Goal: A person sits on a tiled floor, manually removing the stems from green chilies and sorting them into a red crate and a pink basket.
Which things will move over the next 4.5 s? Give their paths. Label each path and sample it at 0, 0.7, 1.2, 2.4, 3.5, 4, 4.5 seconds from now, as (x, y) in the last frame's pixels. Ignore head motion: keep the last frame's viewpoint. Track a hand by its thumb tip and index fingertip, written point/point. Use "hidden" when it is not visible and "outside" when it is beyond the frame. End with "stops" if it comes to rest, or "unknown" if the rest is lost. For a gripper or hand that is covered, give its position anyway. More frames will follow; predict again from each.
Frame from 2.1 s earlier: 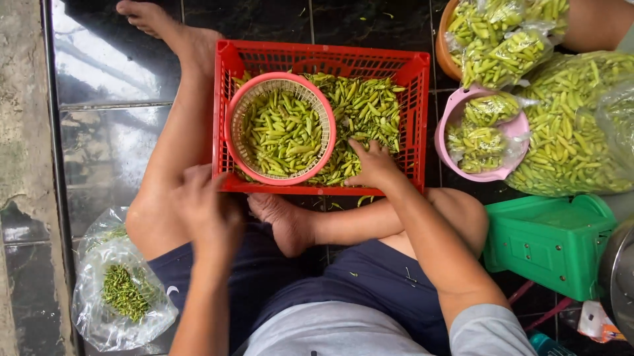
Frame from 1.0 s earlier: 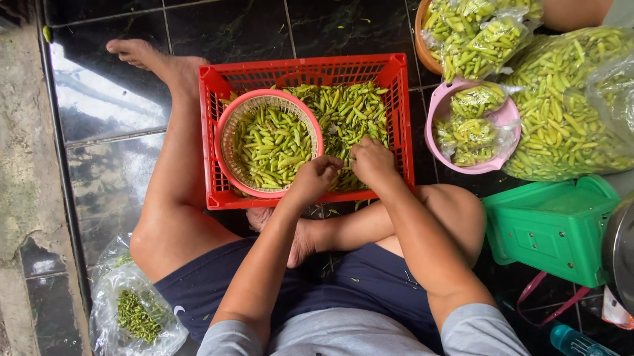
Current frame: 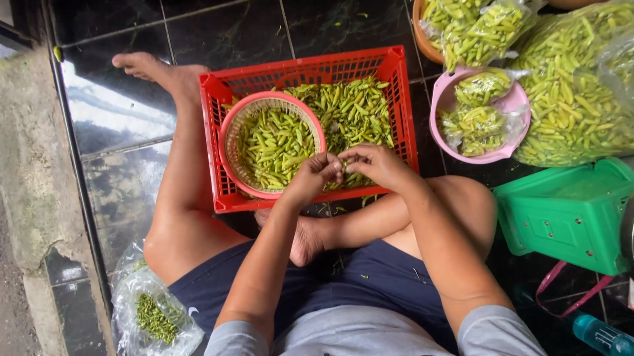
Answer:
left hand: (341, 164)/(341, 167) (326, 162)/(331, 158) (339, 162)/(343, 165) (335, 161)/(335, 166) (325, 158)/(332, 159) (340, 162)/(343, 167) (335, 160)/(339, 163)
right hand: (345, 167)/(343, 160) (356, 161)/(354, 156) (351, 155)/(348, 154) (343, 154)/(340, 152) (350, 159)/(348, 154) (353, 150)/(350, 148) (348, 146)/(349, 145)

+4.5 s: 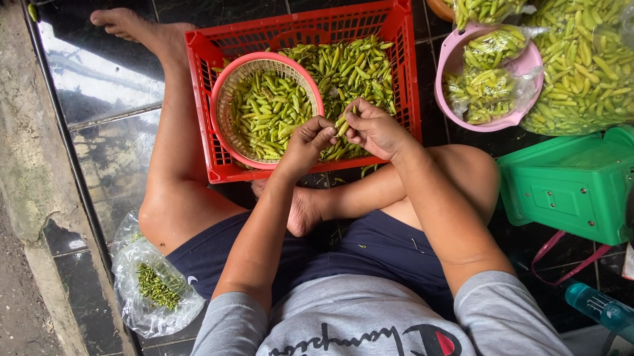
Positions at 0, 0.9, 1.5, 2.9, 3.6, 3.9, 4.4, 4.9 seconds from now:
green chili: (343, 126) (344, 122) (371, 107) hidden hidden hidden hidden hidden
left hand: (333, 128)/(337, 131) (338, 132)/(340, 140) (305, 113)/(310, 113) (336, 126)/(336, 131) (326, 122)/(330, 127) (328, 124)/(332, 128) (338, 132)/(342, 138) (325, 135)/(334, 140)
right hand: (347, 113)/(347, 111) (345, 112)/(346, 112) (376, 90)/(378, 88) (346, 126)/(345, 119) (348, 125)/(346, 118) (352, 120)/(351, 118) (350, 116)/(348, 113) (361, 119)/(359, 117)

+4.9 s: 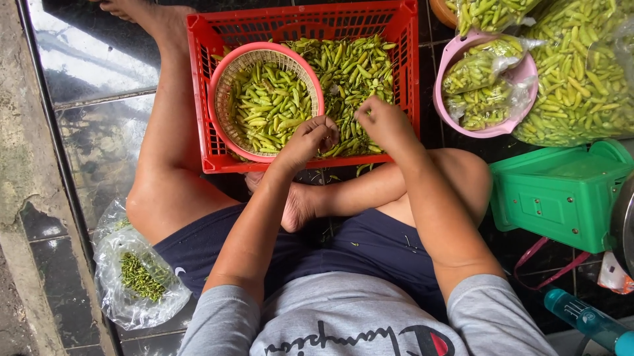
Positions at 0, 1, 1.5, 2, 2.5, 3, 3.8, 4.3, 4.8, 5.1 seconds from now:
green chili: hidden hidden hidden hidden (351, 117) (344, 120) (384, 103) hidden hidden hidden
right hand: (364, 116)/(362, 114) (350, 124)/(348, 118) (386, 92)/(388, 86) (358, 118)/(358, 115) (352, 117)/(349, 118) (348, 121)/(343, 120) (390, 84)/(386, 87) (362, 116)/(367, 106) (354, 114)/(350, 112) (352, 115)/(348, 112)

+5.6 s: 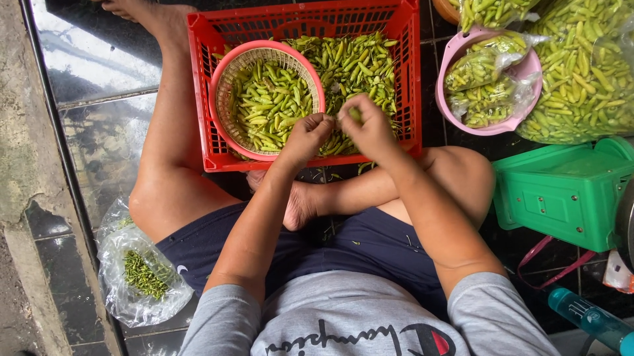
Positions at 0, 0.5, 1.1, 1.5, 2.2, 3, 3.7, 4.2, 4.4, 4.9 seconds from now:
left hand: (330, 121)/(337, 130) (328, 123)/(326, 136) (327, 126)/(339, 129) (337, 128)/(343, 136) (326, 125)/(337, 129) (336, 127)/(338, 126) (318, 115)/(322, 116) (323, 120)/(328, 123) (328, 117)/(330, 124) (333, 119)/(330, 129)
right hand: (344, 114)/(343, 111) (352, 125)/(353, 128) (355, 109)/(350, 110) (352, 109)/(343, 109) (364, 112)/(362, 121) (342, 135)/(344, 132) (365, 101)/(361, 101) (350, 128)/(350, 125) (343, 127)/(346, 124) (340, 140)/(340, 138)

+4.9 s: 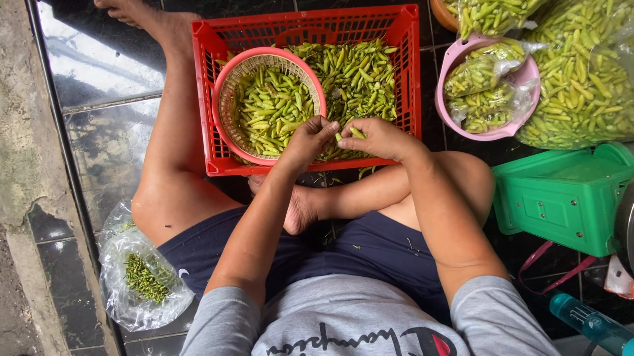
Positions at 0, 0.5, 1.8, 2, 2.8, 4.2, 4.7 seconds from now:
left hand: (335, 124)/(331, 134) (327, 116)/(325, 130) (322, 117)/(323, 128) (322, 117)/(323, 127) (341, 125)/(342, 130) (340, 128)/(341, 131) (327, 130)/(334, 128)
right hand: (342, 144)/(342, 142) (340, 135)/(342, 134) (351, 119)/(351, 118) (352, 125)/(355, 123) (358, 120)/(354, 117) (351, 123)/(350, 120) (353, 131)/(352, 125)

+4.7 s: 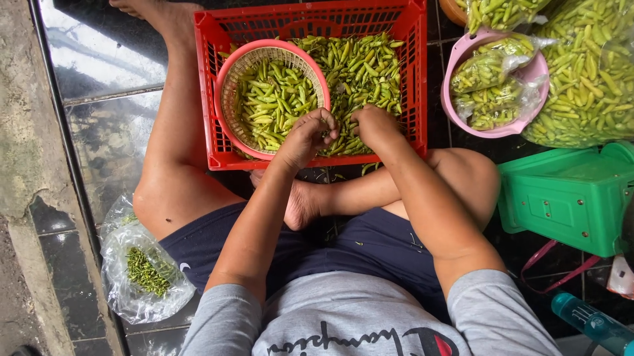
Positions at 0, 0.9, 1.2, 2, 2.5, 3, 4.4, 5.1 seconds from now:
left hand: (326, 127)/(334, 125) (339, 120)/(342, 133) (342, 124)/(345, 131) (337, 132)/(346, 130) (337, 129)/(345, 129) (350, 131)/(351, 140) (143, 209)/(151, 219) (154, 254)/(151, 252)
right hand: (354, 127)/(353, 121) (340, 133)/(342, 120) (350, 123)/(351, 117) (391, 133)/(392, 138) (370, 118)/(371, 119) (354, 109)/(356, 113) (372, 118)/(387, 88) (366, 142)/(371, 92)

